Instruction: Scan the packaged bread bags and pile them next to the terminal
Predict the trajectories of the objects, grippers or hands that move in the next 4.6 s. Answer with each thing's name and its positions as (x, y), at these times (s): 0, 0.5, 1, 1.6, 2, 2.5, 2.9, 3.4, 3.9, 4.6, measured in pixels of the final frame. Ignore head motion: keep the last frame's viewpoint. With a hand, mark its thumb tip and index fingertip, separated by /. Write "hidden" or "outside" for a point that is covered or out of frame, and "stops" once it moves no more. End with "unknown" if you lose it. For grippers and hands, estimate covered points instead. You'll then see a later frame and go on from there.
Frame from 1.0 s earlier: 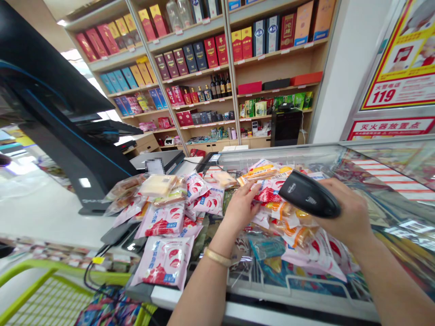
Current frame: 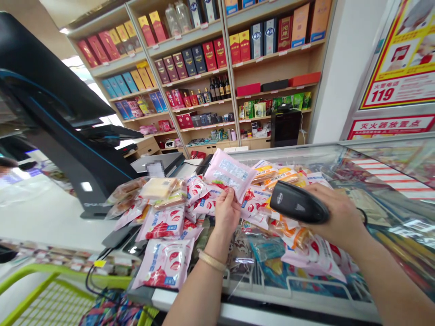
black barcode scanner: (298, 203) (301, 200) (303, 200) (302, 200) (303, 198) (308, 195) (313, 194) (307, 195) stops
pink and red bread bag: (229, 175) (229, 174) (214, 178) (198, 183) (199, 185) (199, 185) (199, 185) (199, 185) (199, 185) hidden
orange-label bread bag: hidden hidden hidden hidden (279, 209) (280, 209) (247, 180) (244, 178) (229, 175) (188, 180)
right hand: (298, 209)/(293, 198) (299, 211)/(299, 198) (299, 211)/(302, 199) (298, 211)/(300, 198) (297, 210)/(301, 195) (304, 203)/(305, 193) (309, 201)/(309, 191) (305, 206)/(304, 193) stops

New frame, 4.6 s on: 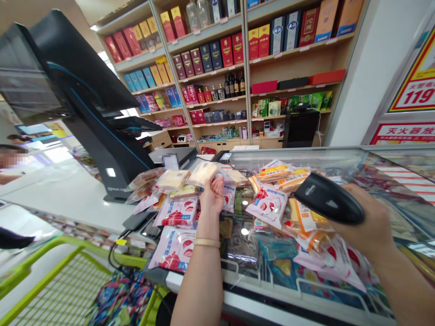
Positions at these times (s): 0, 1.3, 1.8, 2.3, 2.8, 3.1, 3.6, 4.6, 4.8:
black barcode scanner: (328, 199) (326, 197) (322, 197) (315, 201) (320, 201) (322, 201) stops
orange-label bread bag: (203, 173) (215, 178) stops
pink and red bread bag: (268, 205) (274, 192) (257, 181) (260, 185) (207, 169) (200, 174) stops
green-label bread bag: hidden (272, 217) (272, 217) (272, 217) (272, 217) (272, 217) (272, 217) (261, 209) (245, 190)
left hand: (208, 181)/(213, 175) (263, 203)/(271, 190) (237, 181)/(242, 178) (240, 179)/(242, 184) (202, 178)/(203, 168) (207, 179)/(205, 170) (210, 177)/(217, 169) (260, 199)/(249, 192) (236, 178)/(234, 178)
right hand: (324, 208)/(326, 197) (323, 207)/(326, 195) (323, 209)/(320, 196) (315, 213)/(316, 199) (314, 214)/(319, 199) (319, 213)/(321, 199) (315, 213)/(320, 199) (324, 207)/(320, 199) (324, 204)/(321, 197)

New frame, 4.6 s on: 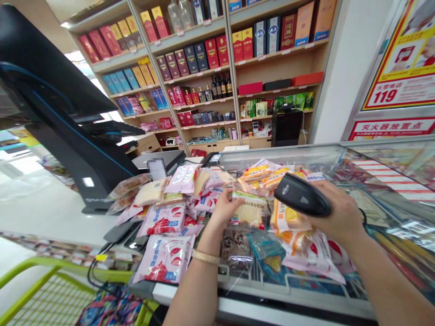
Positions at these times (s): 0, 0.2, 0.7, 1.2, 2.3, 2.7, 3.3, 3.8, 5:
black barcode scanner: (302, 196) (303, 195) (302, 207) (302, 204) (304, 203) (302, 203) (305, 195) (304, 196) (291, 206)
green-label bread bag: (249, 210) (233, 192) (218, 196) (235, 197) hidden hidden (153, 179) stops
orange-label bread bag: (282, 217) (282, 217) (282, 217) (282, 217) (282, 217) (282, 217) (282, 217) (270, 216) (231, 181)
left hand: (248, 200)/(238, 194) (223, 181)/(222, 181) (237, 198)/(242, 187) (246, 198)/(254, 200) unknown
right hand: (306, 203)/(302, 196) (305, 201)/(303, 194) (302, 209)/(297, 201) (307, 207)/(299, 200) (306, 204)/(301, 198) (305, 205)/(298, 198) (307, 200)/(303, 192) (307, 199)/(302, 192) (295, 211)/(290, 206)

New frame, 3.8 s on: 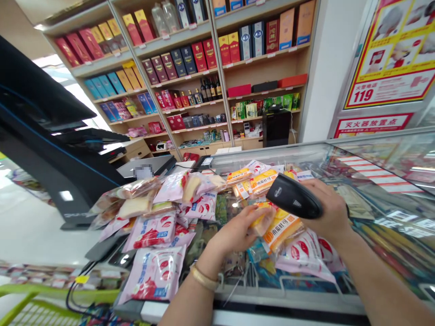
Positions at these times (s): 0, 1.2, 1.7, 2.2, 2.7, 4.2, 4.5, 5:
black barcode scanner: (294, 197) (281, 208) (284, 205) (285, 199) (286, 197) (306, 186) (294, 197) (290, 201)
orange-label bread bag: (262, 218) (221, 186) (222, 186) (195, 237) (204, 256) stops
orange-label bread bag: (282, 230) (282, 230) (282, 230) (282, 230) (282, 230) (245, 199) (245, 204) (245, 204)
left hand: (255, 236)/(271, 209) (219, 193)/(217, 186) (226, 190)/(224, 185) (178, 244)/(201, 228) (154, 260)/(185, 229) (236, 203)/(253, 194) (237, 207)/(251, 191) (241, 210)/(252, 199)
right hand: (296, 200)/(291, 193) (286, 212)/(281, 207) (289, 210)/(282, 204) (288, 207)/(284, 200) (287, 203)/(285, 194) (298, 193)/(303, 186) (294, 202)/(291, 195) (291, 206)/(286, 199)

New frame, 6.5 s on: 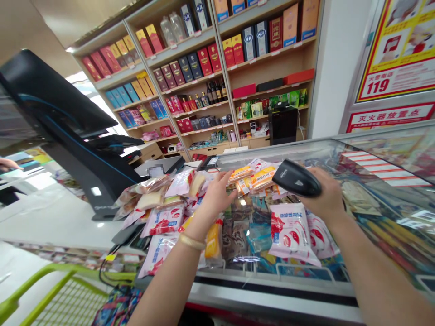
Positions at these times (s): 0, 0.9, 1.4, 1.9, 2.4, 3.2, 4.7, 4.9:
black barcode scanner: (296, 178) (290, 183) (281, 194) (281, 193) (283, 191) (291, 181) (284, 187) (283, 189)
orange-label bread bag: (202, 223) (194, 237) stops
orange-label bread bag: (239, 174) (233, 165) (239, 187) (242, 188) (234, 182) (199, 215) stops
orange-label bread bag: (263, 177) (263, 177) (263, 177) (263, 177) (263, 177) (263, 177) (237, 181) (238, 183)
left hand: (234, 191)/(232, 173) (223, 163)/(228, 161) (232, 181)/(237, 182) (232, 181)/(240, 186) (226, 182)/(232, 178) (211, 221)/(204, 201) (236, 190)/(236, 188) (238, 192)/(238, 189)
right hand: (292, 185)/(295, 177) (288, 190)/(289, 183) (287, 199)/(278, 191) (286, 198)/(279, 192) (284, 196)/(281, 188) (288, 189)/(290, 181) (286, 195)/(284, 188) (285, 196)/(281, 188)

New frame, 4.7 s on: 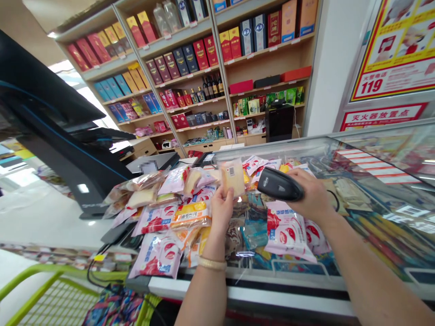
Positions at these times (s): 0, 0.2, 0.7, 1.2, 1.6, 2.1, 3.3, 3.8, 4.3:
black barcode scanner: (280, 185) (279, 186) (280, 184) (284, 182) (290, 178) (286, 179) (278, 187) (277, 189) (281, 185)
orange-label bread bag: (233, 177) (234, 180) (235, 181) (186, 210) (186, 210) (186, 210) (186, 210) (186, 210) hidden
orange-label bread bag: (240, 181) (240, 181) (240, 181) (240, 181) (240, 181) (241, 178) (227, 166) (229, 167) (203, 187)
left hand: (232, 188)/(232, 185) (234, 189)/(234, 186) (234, 190)/(236, 186) (174, 222)/(184, 205) (194, 215)/(190, 193) (244, 192)/(238, 177) (219, 181)/(221, 178) (222, 181)/(224, 178) (189, 200)/(197, 191)
right hand: (283, 192)/(280, 185) (281, 193)/(278, 185) (281, 192)/(280, 186) (282, 189)/(283, 182) (286, 185)/(290, 178) (286, 185)/(288, 180) (278, 194)/(276, 188) (275, 195)/(274, 188) (279, 191)/(282, 184)

